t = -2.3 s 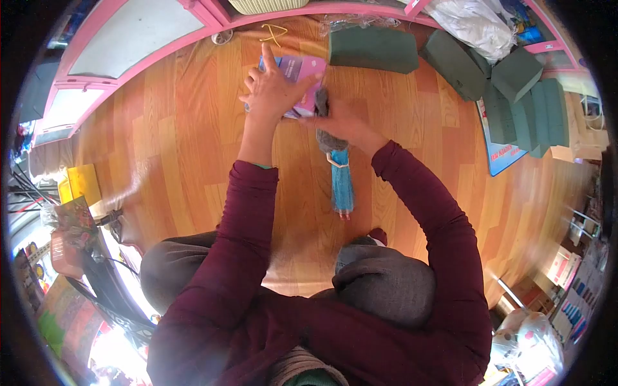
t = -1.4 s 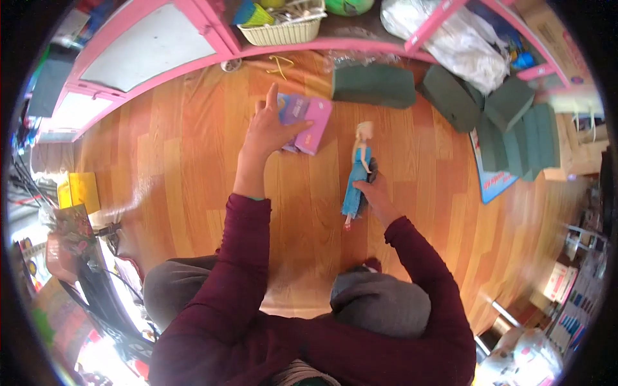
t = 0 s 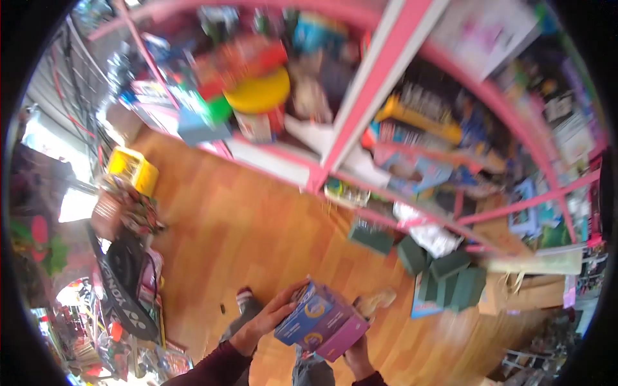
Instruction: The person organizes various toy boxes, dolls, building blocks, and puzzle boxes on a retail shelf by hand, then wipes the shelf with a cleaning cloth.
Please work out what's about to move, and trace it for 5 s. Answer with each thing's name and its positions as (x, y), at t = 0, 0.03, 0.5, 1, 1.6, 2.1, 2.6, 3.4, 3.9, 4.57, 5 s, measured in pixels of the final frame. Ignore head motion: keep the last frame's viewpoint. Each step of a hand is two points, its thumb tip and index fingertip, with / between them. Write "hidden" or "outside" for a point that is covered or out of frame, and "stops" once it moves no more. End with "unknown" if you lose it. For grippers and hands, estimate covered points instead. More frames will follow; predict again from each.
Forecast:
stack of small pink, purple and blue boxes: (322, 322) (319, 326) (58, 333) hidden outside outside hidden outside hidden outside outside
blonde doll in blue dress: (359, 312) (360, 316) hidden hidden outside outside outside outside outside (442, 17) (468, 40)
grey cleaning cloth: hidden hidden hidden hidden outside outside (289, 9) outside (313, 31) (422, 73) (442, 92)
right hand: (339, 331)/(347, 315) (337, 335)/(346, 317) outside/(276, 347) (132, 49)/(191, 11) outside outside outside outside (309, 19)/(322, 15) (448, 47)/(442, 54) (469, 61)/(458, 67)

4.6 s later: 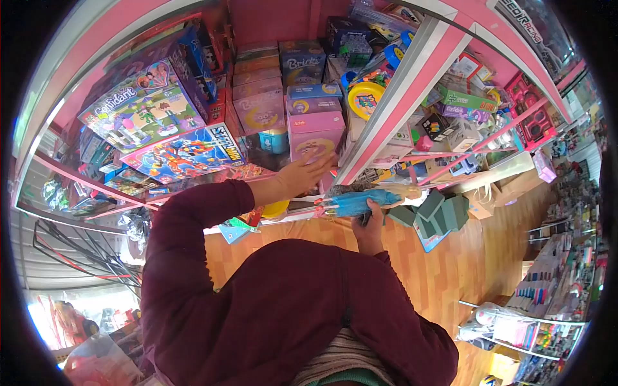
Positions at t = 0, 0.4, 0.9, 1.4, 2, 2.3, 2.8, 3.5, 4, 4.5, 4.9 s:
stack of small pink, purple and blue boxes: (315, 124) (312, 107) (308, 93) (310, 101) stops
blonde doll in blue dress: (367, 201) (376, 200) (382, 205) (351, 192) (275, 157) (289, 72) (287, 50) (266, 56) stops
grey cleaning cloth: (365, 218) (372, 219) (374, 223) (342, 215) (349, 205) (383, 215) (401, 223) (394, 197) (394, 225) (379, 242) (473, 181)
left hand: (312, 179)/(333, 168) (310, 157)/(320, 147) (309, 135)/(315, 130) (332, 220)/(331, 186) (287, 195)/(281, 186) (282, 102)/(274, 80) (271, 52)/(267, 30) (397, 376)/(453, 317) (407, 377)/(458, 342) (453, 379)/(451, 384) (471, 334)/(475, 323)
right hand: (370, 201)/(369, 194) (379, 199)/(376, 192) (375, 208)/(380, 198) (336, 206)/(344, 185) (346, 203)/(343, 192) (389, 201)/(387, 195) (412, 211)/(413, 203) (417, 185)/(405, 183) (410, 212)/(404, 206) (390, 228)/(385, 223) (490, 173)/(484, 169)

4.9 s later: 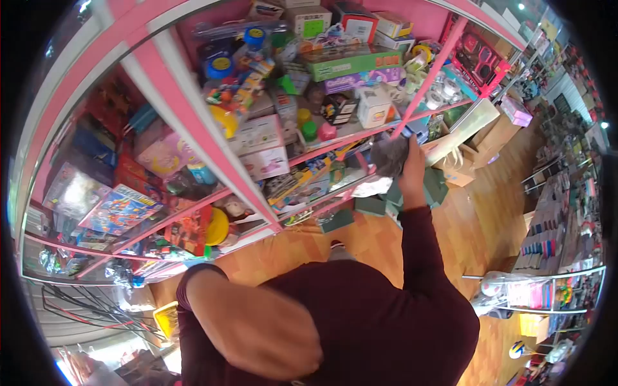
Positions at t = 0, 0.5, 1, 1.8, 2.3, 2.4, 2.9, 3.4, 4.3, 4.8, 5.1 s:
grey cleaning cloth: (389, 155) (404, 90) (400, 84) hidden hidden hidden hidden (248, 262) (245, 232) (226, 233) (204, 222)
pair of green and purple building-block boxes: (358, 73) (355, 72) (354, 72) (384, 94) (391, 121) (386, 129) (263, 250) (189, 261) (186, 223) (178, 219) (180, 201)
left hand: (267, 382)/(303, 368) (298, 71)/(304, 93) (306, 63)/(317, 63) (356, 113)/(340, 105) (363, 148)/(343, 126) (350, 175)/(327, 148) (251, 300)/(227, 272) (162, 290)/(175, 275) (131, 221)/(160, 221) (129, 221)/(159, 216) (147, 219)/(175, 220)
right hand: (409, 138)/(403, 135) (411, 54)/(404, 59) (395, 44)/(387, 49) (446, 109)/(429, 85) (452, 136)/(438, 107) (446, 153)/(433, 115) (352, 244)/(313, 203) (217, 231)/(213, 215) (226, 185)/(220, 191) (209, 215)/(213, 184) (194, 198)/(199, 182)

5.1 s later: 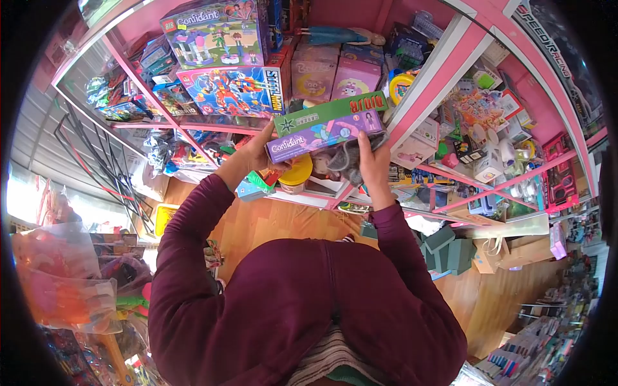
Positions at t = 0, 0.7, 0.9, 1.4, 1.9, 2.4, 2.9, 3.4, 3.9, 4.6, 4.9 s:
grey cleaning cloth: (346, 160) (321, 167) (323, 160) (323, 155) (326, 158) hidden hidden hidden hidden hidden hidden
pair of green and purple building-block boxes: (326, 126) (336, 111) (337, 107) (337, 99) stops
left hand: (272, 117)/(295, 138) (305, 138)/(286, 112) (300, 132)/(284, 106) (295, 118)/(288, 114) (309, 125)/(300, 112) (244, 273)/(239, 270) (246, 282)/(242, 279) (244, 283)/(240, 280) (243, 279)/(239, 274) (339, 69)/(341, 53) (329, 35)/(331, 24)
right hand: (359, 135)/(364, 126) (327, 145)/(346, 133) (329, 139)/(345, 129) (329, 135)/(339, 126) (330, 145)/(338, 138) (378, 289)/(378, 290) (375, 283)/(375, 289) (369, 247)/(372, 252) (380, 277)/(380, 282) (408, 285)/(407, 288) (421, 282)/(423, 285)

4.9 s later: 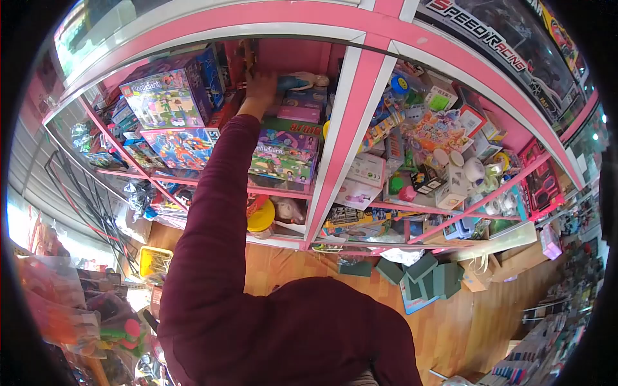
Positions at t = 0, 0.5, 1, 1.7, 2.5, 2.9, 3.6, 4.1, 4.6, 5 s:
blonde doll in blue dress: (288, 83) (289, 87) (156, 180) (112, 172) (138, 101) (138, 116) stops
grey cleaning cloth: hidden hidden hidden hidden hidden hidden hidden (272, 247) (157, 206) (142, 201)
left hand: (271, 84)/(272, 72) (278, 114)/(274, 109) (141, 215)/(153, 194) (114, 190)/(110, 176) (143, 112)/(145, 101) (123, 111)/(117, 107) (102, 162)/(103, 159) (98, 129)/(97, 122) (110, 104)/(113, 112) (131, 108)/(136, 99)
right hand: (389, 318)/(393, 321) (393, 289)/(398, 291) (355, 270)/(363, 269) (333, 262)/(340, 255) (320, 289)/(328, 281) (305, 285)/(312, 276) (302, 260)/(306, 247) (264, 254)/(272, 242) (155, 203)/(162, 195) (141, 199)/(145, 192)

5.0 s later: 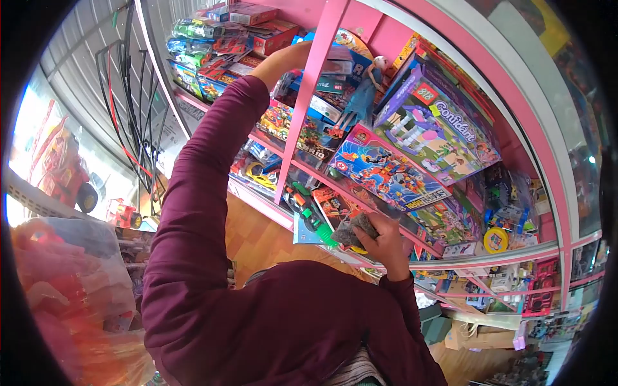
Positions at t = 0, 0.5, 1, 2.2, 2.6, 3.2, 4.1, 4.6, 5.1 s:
grey cleaning cloth: (354, 231) (350, 227) (342, 154) (345, 172) (350, 186) (330, 179) (364, 219) (450, 301) (468, 340)
bunch of small blue toy boxes: (331, 69) (332, 79) (339, 84) (317, 72) (314, 72) (323, 69) (323, 69) (323, 69) hidden
left hand: (332, 68)/(334, 58) (355, 57)/(339, 61) (357, 76)/(354, 67) (327, 62)/(319, 47) (325, 67)/(331, 42) (324, 42)/(332, 34) (379, 193)/(382, 190) (499, 233)/(497, 231) (495, 178)/(491, 182)
right hand: (356, 228)/(365, 221) (353, 222)/(361, 212) (348, 139)/(367, 114) (349, 168)/(361, 145) (352, 185)/(363, 163) (328, 173)/(338, 150) (366, 210)/(372, 199) (465, 298)/(463, 293) (478, 344)/(477, 340)

